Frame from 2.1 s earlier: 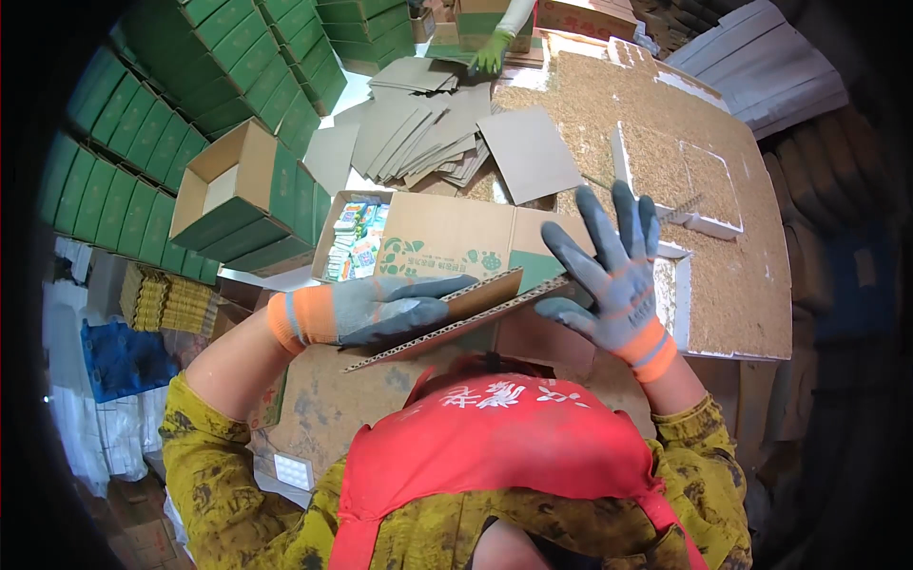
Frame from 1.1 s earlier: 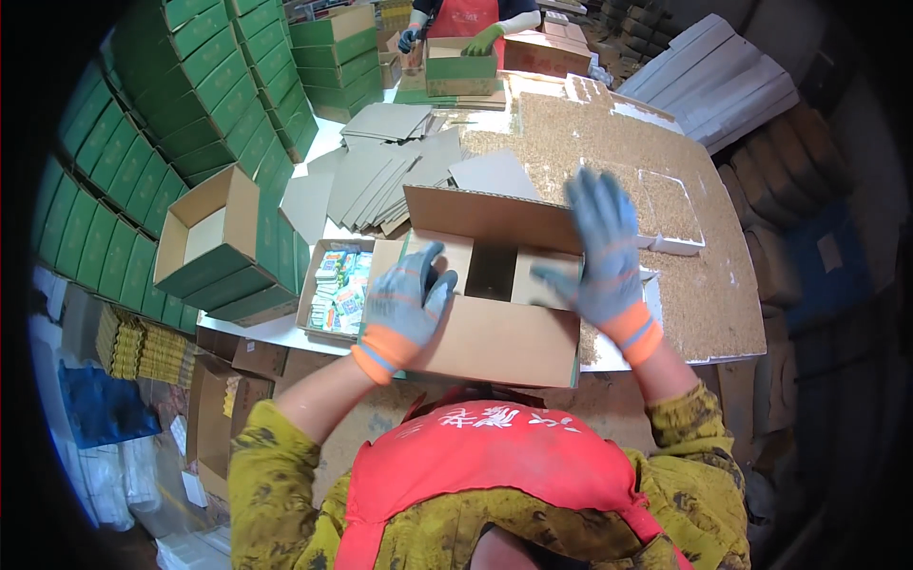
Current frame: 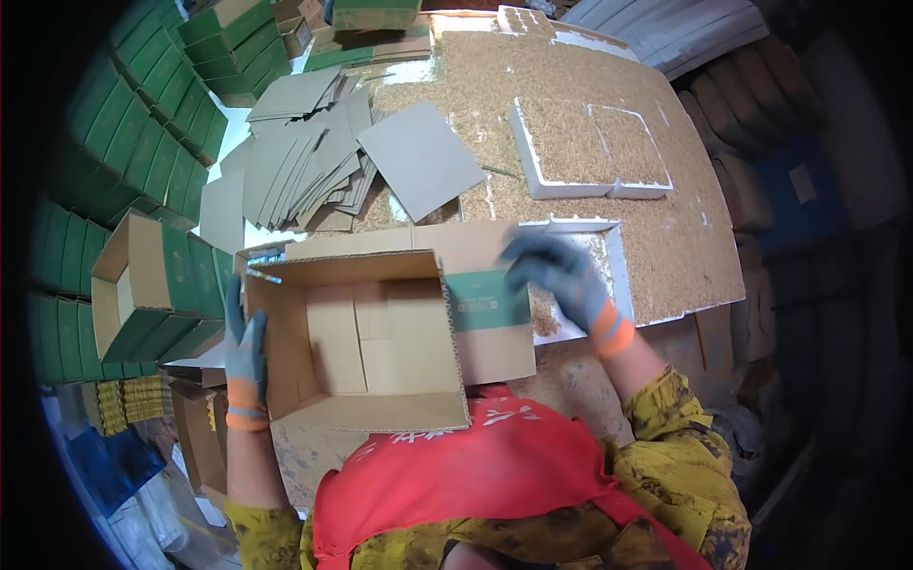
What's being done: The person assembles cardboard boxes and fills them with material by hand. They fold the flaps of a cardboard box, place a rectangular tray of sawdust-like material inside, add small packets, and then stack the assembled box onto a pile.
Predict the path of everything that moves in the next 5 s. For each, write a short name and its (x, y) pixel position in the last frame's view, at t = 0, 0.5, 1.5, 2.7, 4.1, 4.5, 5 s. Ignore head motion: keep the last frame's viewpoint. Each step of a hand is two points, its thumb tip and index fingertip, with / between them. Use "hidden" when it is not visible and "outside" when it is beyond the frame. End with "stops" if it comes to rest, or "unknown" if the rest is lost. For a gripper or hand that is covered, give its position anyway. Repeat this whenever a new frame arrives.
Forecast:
green and brown cardboard box: (354, 339) (341, 326) (334, 315) (406, 327) (358, 318) (368, 311) (381, 313)
white foam tray of husks: (559, 147) (570, 180) (428, 255) (406, 327) hidden hidden hidden
grey cardboard sheet: (421, 160) (421, 160) (421, 160) (410, 152) (372, 320) (383, 311) (101, 280)
left hand: (257, 314)/(239, 279) (260, 320)/(241, 295) (260, 296)/(259, 274) (269, 314)/(260, 317) (277, 317)/(256, 295) (276, 327)/(260, 295) (336, 344)/(319, 317)
right hand: (527, 270)/(510, 241) (585, 241)/(595, 220) (543, 235)/(527, 182) (407, 199)/(430, 138) (425, 325)/(367, 289) (445, 317)/(385, 292) (426, 289)/(439, 239)

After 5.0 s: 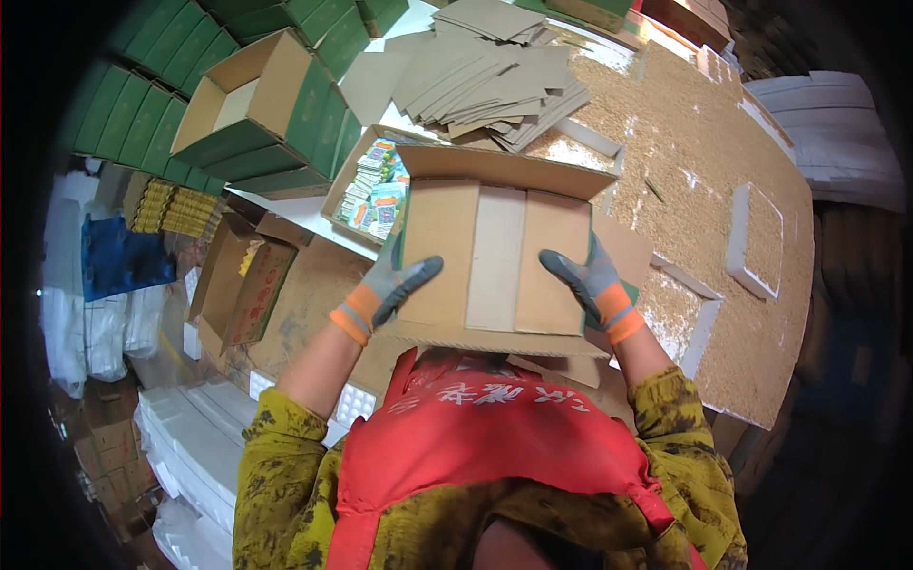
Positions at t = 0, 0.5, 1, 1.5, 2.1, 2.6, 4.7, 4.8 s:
green and brown cardboard box: (496, 256) (393, 90) (226, 97) stops
green and brown cardboard box: (616, 271) (616, 271) (616, 271) (616, 271) (518, 252) (520, 249) (509, 221) (481, 230)
left hand: (441, 262)/(430, 229) (192, 183)/(195, 162) (204, 174)/(207, 163) (249, 200)/(232, 183) (453, 248)/(438, 199) (447, 240)/(445, 210) (307, 209)/(345, 166) (334, 160)/(386, 154)
right hand: (549, 257)/(578, 218) (515, 123)/(487, 116) (280, 54)/(307, 53) (374, 191)/(404, 148) (644, 269)/(649, 259) (697, 241)/(735, 215) (650, 292)/(640, 270) (544, 370)/(561, 354)

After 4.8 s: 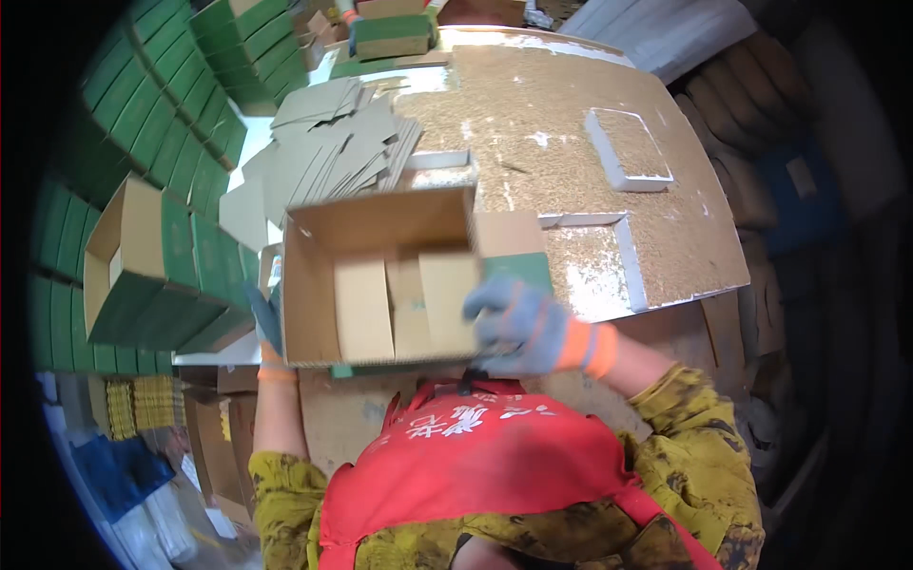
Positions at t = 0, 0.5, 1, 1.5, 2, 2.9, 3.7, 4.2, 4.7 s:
green and brown cardboard box: (382, 282) (400, 308) (401, 303) (411, 298) (369, 322) (433, 304) (433, 304) (427, 293) (430, 283)
white foam tray of husks: (628, 147) (631, 151) (592, 187) (576, 169) (456, 274) (418, 298) stops
grey cardboard sheet: hidden hidden hidden hidden hidden hidden hidden (480, 133) (430, 279)
small colorful packet: hidden hidden hidden hidden hidden hidden (304, 231) (408, 282) hidden
left hand: (246, 286)/(283, 262) (318, 271)/(310, 248) (320, 265)/(304, 242) (325, 259)/(307, 232) (318, 271)/(310, 244) (293, 322)/(288, 322) (292, 245)/(299, 239) (347, 300)/(298, 271) (335, 304)/(342, 276)
right hand: (488, 359)/(492, 338) (613, 186)/(636, 177) (596, 241)/(613, 227) (618, 230)/(623, 208) (547, 285)/(543, 212) (426, 170)/(430, 180) (506, 138)/(505, 146) (506, 123)/(502, 133) (485, 319)/(459, 308)

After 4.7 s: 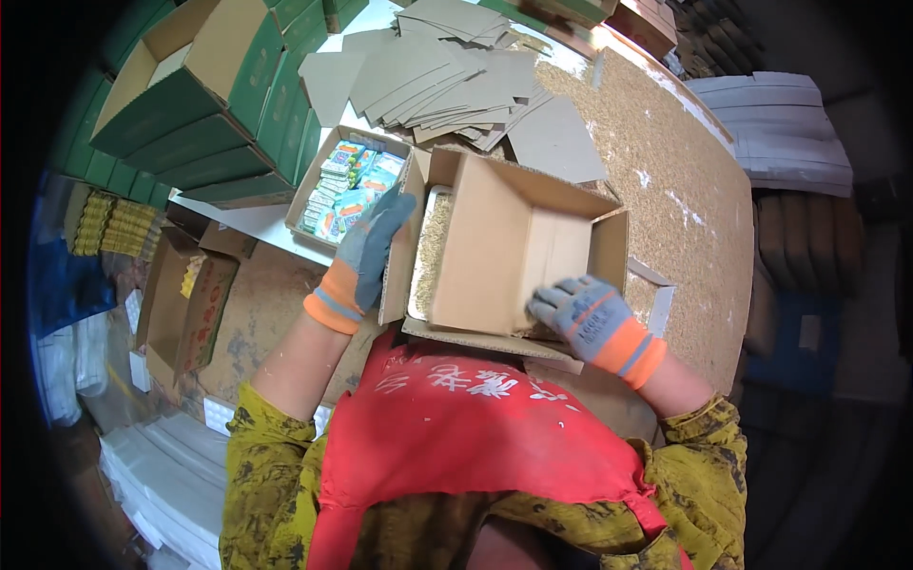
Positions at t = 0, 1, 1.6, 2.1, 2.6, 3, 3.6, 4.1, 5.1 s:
green and brown cardboard box: (506, 256) (517, 279) outside (166, 40) stops
green and brown cardboard box: (588, 287) (588, 287) (588, 287) (588, 287) (487, 265) (493, 257) (543, 230) (506, 256) (519, 254)
grey cardboard sheet: (511, 254) (541, 271) (541, 271) (541, 271) hidden hidden hidden hidden hidden
left hand: (420, 234)/(439, 208) (475, 283)/(423, 204) (114, 141)/(135, 129) (134, 145)/(135, 139) (422, 260)/(415, 206) (450, 258)/(443, 214) (457, 176)/(453, 155) (424, 242)/(451, 228) (528, 181)/(515, 230)
right hand: (553, 322)/(533, 299) (597, 266)/(583, 233) outside outside/(271, 0) (624, 263)/(645, 258) (598, 298)/(611, 282) (688, 267)/(727, 249) (568, 299)/(601, 240) (569, 327)/(581, 286)

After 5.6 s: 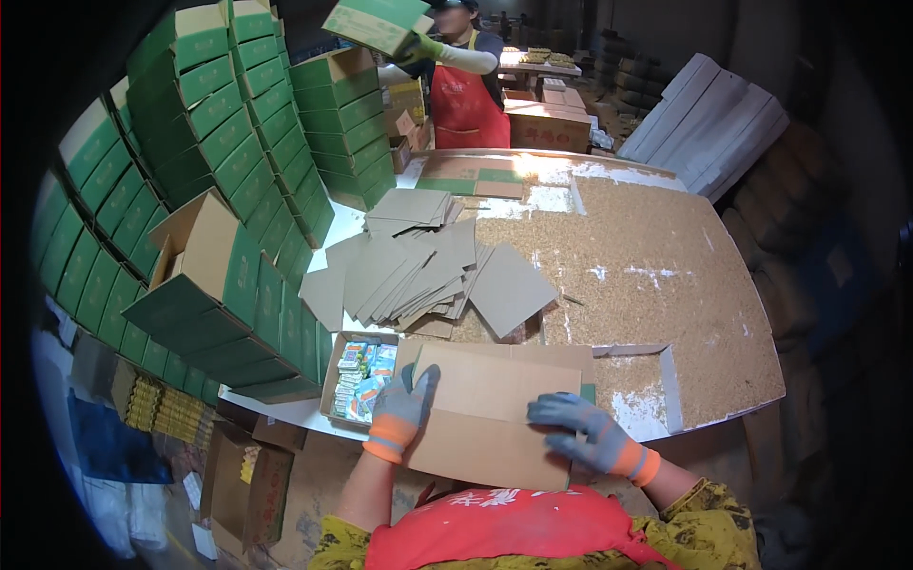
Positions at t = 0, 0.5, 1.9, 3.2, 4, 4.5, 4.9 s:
green and brown cardboard box: (492, 410) (500, 400) (486, 406) (497, 451) (497, 451) (504, 449) (518, 435)
white foam tray of husks: hidden hidden (655, 359) (495, 449) (495, 449) (495, 449) hidden
grey cardboard sheet: (509, 289) (509, 289) (509, 289) (509, 289) (611, 287) (506, 447) (535, 432)
left hand: (429, 368)/(399, 348) (352, 378)/(387, 364) (397, 370)/(393, 365) (359, 415)/(354, 409) (304, 386)/(310, 381) (401, 436)/(396, 408) (469, 447)/(441, 425)
right hand: (552, 445)/(538, 414) (593, 432)/(600, 395) (718, 393)/(704, 376) (589, 316)/(584, 309) (653, 290)/(653, 282) (560, 489)/(545, 475) (586, 405)/(590, 384)

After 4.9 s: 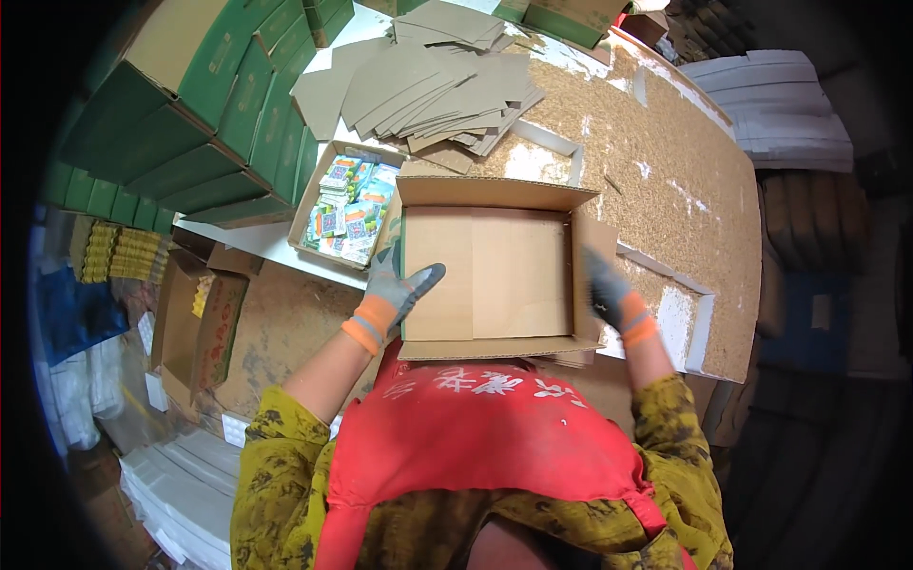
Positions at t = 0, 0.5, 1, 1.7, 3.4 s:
green and brown cardboard box: (496, 271) (507, 228) outside hidden hidden
green and brown cardboard box: (383, 262) (383, 262) (383, 262) (383, 262) (533, 284)
left hand: (441, 272)/(412, 242) (347, 213)/(363, 182) (82, 156)/(106, 127) (91, 169)/(103, 161) (451, 238)/(450, 211)
right hand: (577, 261)/(583, 241) (598, 228)/(562, 215) outside outside/(221, 8) (591, 364)/(601, 331)

